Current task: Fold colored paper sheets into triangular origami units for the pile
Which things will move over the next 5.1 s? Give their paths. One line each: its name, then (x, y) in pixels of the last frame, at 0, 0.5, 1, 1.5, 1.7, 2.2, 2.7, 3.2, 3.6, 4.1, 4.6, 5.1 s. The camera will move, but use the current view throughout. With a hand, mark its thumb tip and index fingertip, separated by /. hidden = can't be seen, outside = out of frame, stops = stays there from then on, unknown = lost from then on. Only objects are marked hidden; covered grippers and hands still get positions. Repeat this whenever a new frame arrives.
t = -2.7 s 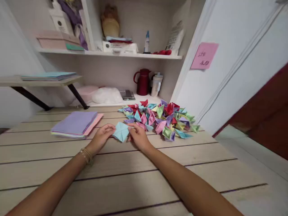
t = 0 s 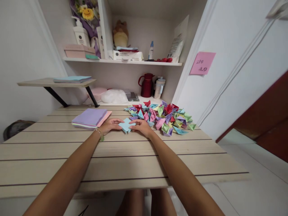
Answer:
light blue folded origami paper: (127, 125) (129, 123) (129, 124) (127, 123) (128, 123) (131, 122) (129, 121) (128, 121) (130, 121) stops
left hand: (122, 129)/(123, 123) (124, 125)/(124, 123) (124, 124)/(123, 122) (123, 122)/(121, 121) (123, 122)/(122, 121) (128, 128)/(128, 121) (126, 120)/(125, 119) (128, 124)/(127, 121) (127, 118)/(126, 120) (130, 120)/(129, 120) (129, 120)/(128, 120) (132, 124)/(131, 116)
right hand: (131, 129)/(129, 124) (132, 126)/(132, 122) (132, 121)/(134, 120) (131, 124)/(132, 122) (132, 123)/(132, 122) (132, 124)/(133, 118) (130, 126)/(131, 120) (130, 123)/(130, 120) (130, 122)/(130, 121) (130, 122)/(130, 121) (130, 123)/(130, 115) (132, 123)/(129, 120)

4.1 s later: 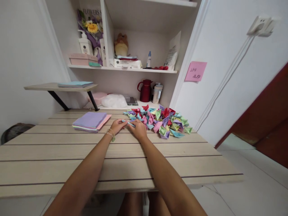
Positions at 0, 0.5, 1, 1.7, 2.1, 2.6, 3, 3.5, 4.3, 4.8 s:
left hand: (129, 123)/(128, 123) (128, 123)/(127, 123) (131, 127)/(129, 120) (131, 126)/(130, 123) (130, 126)/(132, 125) (133, 126)/(134, 120) (127, 120)/(128, 120) (130, 123)/(128, 120) (131, 123)/(130, 120) (129, 122)/(128, 119)
right hand: (129, 126)/(129, 124) (129, 126)/(129, 119) (131, 126)/(128, 123) (130, 126)/(129, 123) (133, 125)/(131, 121) (136, 124)/(132, 121) (132, 120)/(128, 119) (132, 123)/(132, 119) stops

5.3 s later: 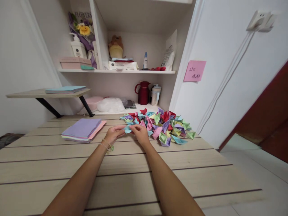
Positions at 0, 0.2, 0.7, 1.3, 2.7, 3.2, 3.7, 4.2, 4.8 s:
right hand: (131, 127)/(130, 129) (132, 126)/(132, 131) (132, 128)/(130, 128) (126, 133)/(126, 130) (130, 131)/(130, 125) (130, 132)/(127, 130) (130, 129)/(128, 129) (135, 125)/(131, 133) (132, 126)/(130, 132)

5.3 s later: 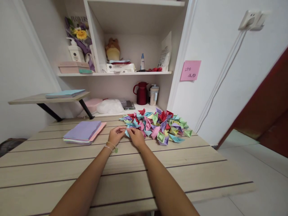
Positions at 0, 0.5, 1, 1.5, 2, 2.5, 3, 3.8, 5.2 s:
right hand: (128, 129)/(127, 134) (127, 131)/(127, 136) (129, 130)/(128, 131) (132, 126)/(130, 125) (130, 127)/(130, 129) (129, 129)/(129, 129) (127, 132)/(127, 127) (131, 133)/(128, 128) (128, 131)/(129, 129)

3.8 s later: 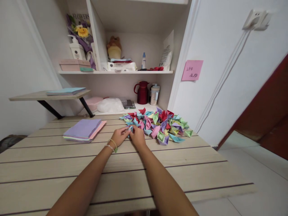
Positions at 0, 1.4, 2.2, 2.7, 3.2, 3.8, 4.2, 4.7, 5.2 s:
light blue folded origami paper: (130, 129) (127, 127) (128, 130) (127, 129) (127, 129) (126, 130) stops

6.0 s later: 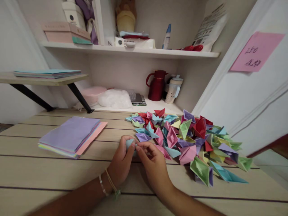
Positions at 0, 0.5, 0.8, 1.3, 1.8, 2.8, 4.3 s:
light blue folded origami paper: (130, 144) (131, 145) (129, 144) (140, 140) (140, 139) (139, 141) (131, 137)
left hand: (134, 143)/(136, 143) (136, 144)/(138, 143) (133, 142)/(136, 141) (136, 141)/(137, 135) (138, 144)/(137, 134) (141, 150)/(140, 136) (128, 134)/(131, 131)
right hand: (139, 147)/(137, 146) (139, 151)/(138, 152) (137, 156)/(135, 153) (144, 143)/(147, 139) (144, 144)/(145, 139) (142, 147)/(141, 143) (137, 148)/(140, 147)

